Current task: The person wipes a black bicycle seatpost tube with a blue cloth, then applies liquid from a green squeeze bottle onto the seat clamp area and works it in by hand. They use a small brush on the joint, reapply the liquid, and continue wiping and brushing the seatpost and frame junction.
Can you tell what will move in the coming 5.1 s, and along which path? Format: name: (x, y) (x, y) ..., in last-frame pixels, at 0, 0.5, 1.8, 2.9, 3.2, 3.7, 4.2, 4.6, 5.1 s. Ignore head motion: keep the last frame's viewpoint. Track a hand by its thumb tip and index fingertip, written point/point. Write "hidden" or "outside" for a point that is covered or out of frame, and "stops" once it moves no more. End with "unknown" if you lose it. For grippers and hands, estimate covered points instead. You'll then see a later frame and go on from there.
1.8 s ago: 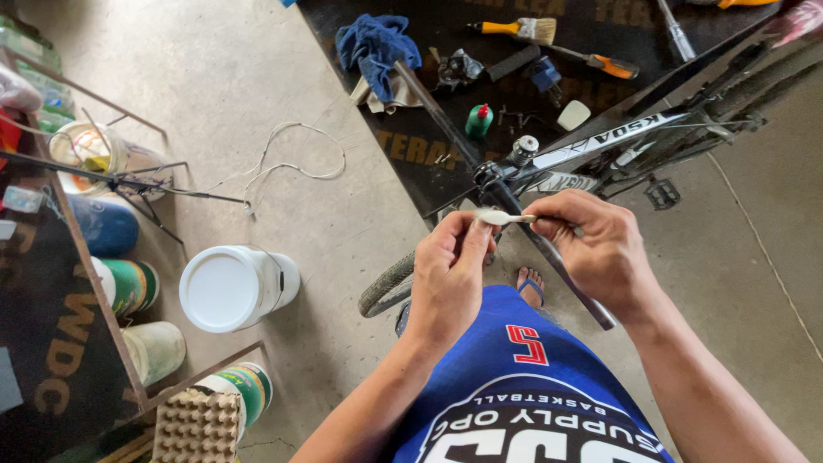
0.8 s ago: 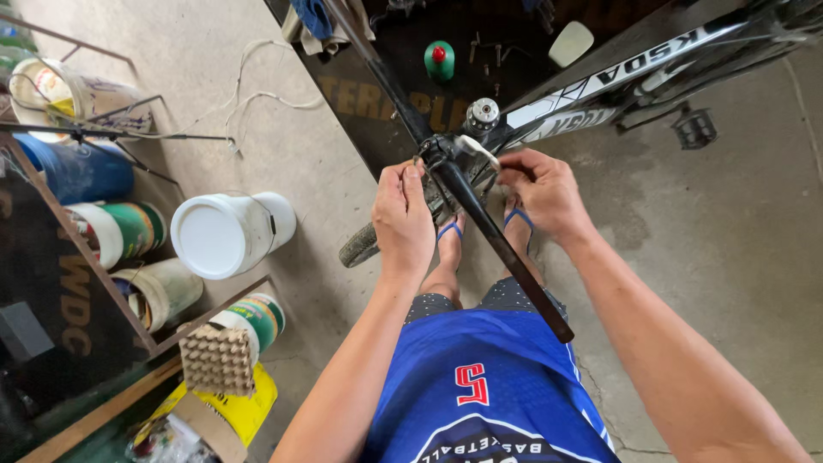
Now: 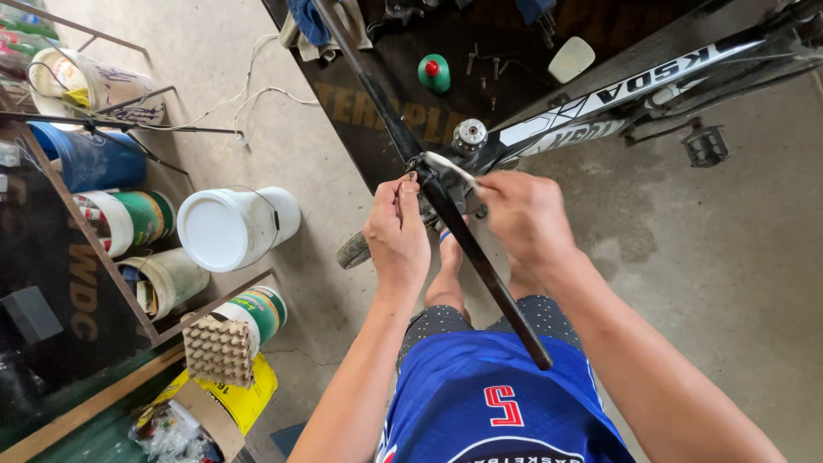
white and blue toothbrush: (471, 181) (466, 183) (589, 17) (572, 43) (564, 55) stops
green squeeze bottle with red nozzle: (433, 73) (433, 73) (433, 73) (484, 86) (521, 280) (574, 334) (528, 348) (537, 340) (522, 342)
small metal bolt: (413, 176) (413, 179) (401, 216) (357, 233) (395, 237) (428, 277) (391, 319) (392, 332) (402, 321)
left hand: (405, 185)/(411, 185) (407, 187)/(413, 186) (401, 228)/(395, 222) (348, 247)/(352, 227) (381, 253)/(390, 228) (419, 293)/(419, 273) (382, 333)/(377, 317) (383, 339)/(373, 322) (392, 333)/(385, 311)
right hand: (482, 191)/(481, 185) (478, 192)/(479, 190) (597, 30)/(599, 12) (467, 113)/(490, 50) (507, 303)/(557, 214) (647, 361)/(618, 273) (583, 348)/(576, 263) (583, 326)/(592, 245) (558, 327)/(577, 239)

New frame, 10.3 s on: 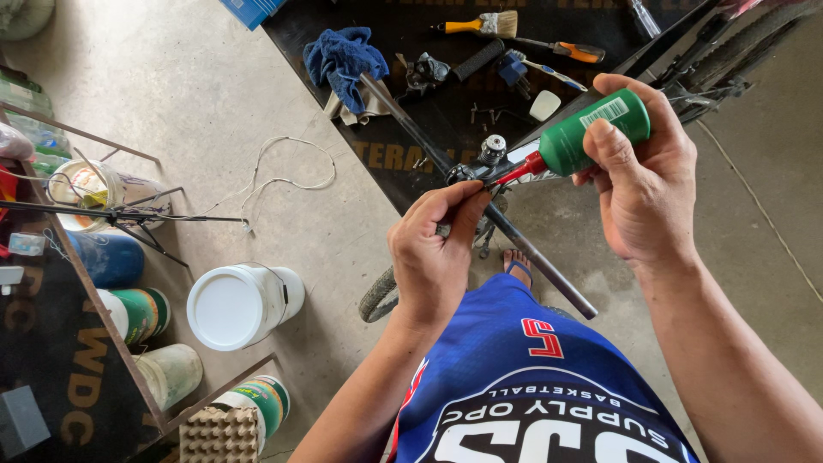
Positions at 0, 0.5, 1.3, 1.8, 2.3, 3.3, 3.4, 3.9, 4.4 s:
green squeeze bottle with red nozzle: (588, 134) (588, 136) (527, 90) (488, 69) (482, 75) hidden hidden hidden hidden
small metal bolt: (487, 186) (490, 185) (422, 189) (430, 193) (453, 168) (460, 163) stops
left hand: (482, 198)/(479, 183) (484, 195)/(478, 182) (419, 198)/(412, 191) (428, 200)/(423, 195) (450, 174)/(448, 172) (456, 167)/(451, 167) stops
right hand: (600, 127)/(602, 88) (601, 126)/(603, 91) (525, 95)/(533, 84) (487, 86)/(498, 57) (521, 106)/(533, 81) (549, 182)/(558, 161) (546, 182)/(555, 162) (537, 191)/(542, 176) (536, 191)/(542, 177)

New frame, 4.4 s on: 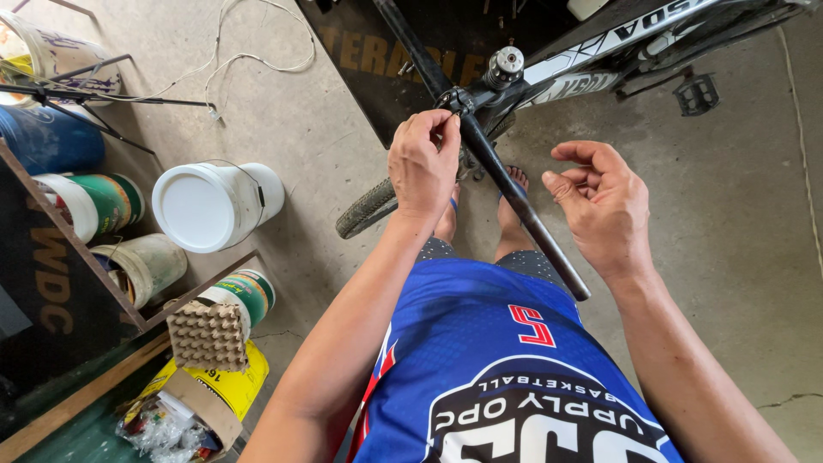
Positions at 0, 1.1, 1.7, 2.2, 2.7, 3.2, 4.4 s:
left hand: (454, 119)/(448, 121) (462, 118)/(454, 114) (463, 112)/(455, 113) (465, 112)/(456, 124) (466, 118)/(457, 117) (472, 118)/(463, 125) (357, 54)/(347, 52)
right hand: (547, 176)/(559, 155) (547, 179)/(556, 156) (547, 180)/(556, 158) (545, 180)/(554, 157) (545, 180)/(554, 158) (542, 178)/(551, 156) (530, 171)/(541, 147)

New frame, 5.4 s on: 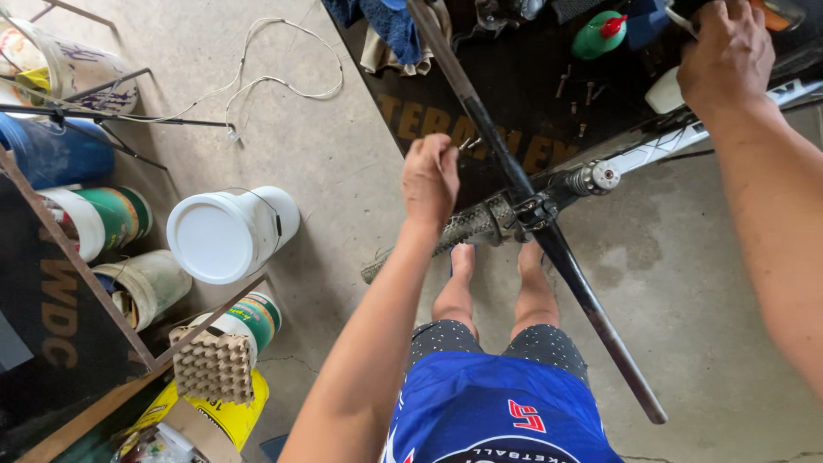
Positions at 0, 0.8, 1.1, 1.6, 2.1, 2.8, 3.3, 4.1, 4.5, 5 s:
white and blue toothbrush: (691, 28) (685, 401) outside outside outside outside outside outside outside outside
small metal bolt: (460, 145) (477, 321) outside outside outside outside outside outside outside outside
left hand: (453, 149)/(446, 141) (463, 286)/(470, 280) (571, 413)/(578, 400) outside outside outside outside outside outside outside
right hand: (696, 56)/(705, 26) (655, 345)/(657, 328) (647, 417)/(647, 409) (709, 433)/(698, 431) (721, 462)/(717, 453) outside (629, 456)/(627, 457) (651, 445)/(637, 442) outside outside

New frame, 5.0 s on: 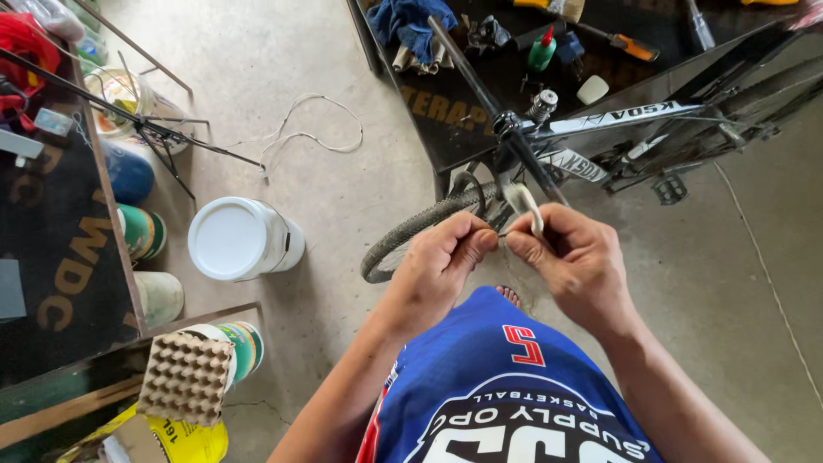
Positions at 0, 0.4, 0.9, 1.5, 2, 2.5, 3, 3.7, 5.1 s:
white and blue toothbrush: (538, 221) (549, 260) (576, 207) (561, 220) (617, 216) (677, 223) (639, 169) (613, 103) (600, 8)
green squeeze bottle with red nozzle: (541, 51) (541, 51) (541, 51) (541, 51) (541, 51) (541, 51) (541, 51) (541, 51) (656, 41)
small metal bolt: (500, 235) (512, 227) (495, 225) (515, 226) (556, 228) (591, 235) (562, 231) (483, 164) (511, 99)
left hand: (493, 238)/(491, 241) (502, 222)/(520, 231) (495, 230)/(506, 234) (518, 241)/(529, 253) (558, 237)/(557, 243) (592, 236)/(579, 247) (567, 235)/(564, 237) (487, 173)/(481, 158) (506, 108)/(505, 102)
right hand: (516, 243)/(519, 238) (519, 245)/(532, 230) (567, 228)/(561, 205) (569, 229)/(562, 221) (610, 223)/(603, 216) (655, 222)/(645, 212) (629, 192)/(622, 172) (621, 114)/(621, 108) (679, 90)/(665, 68)

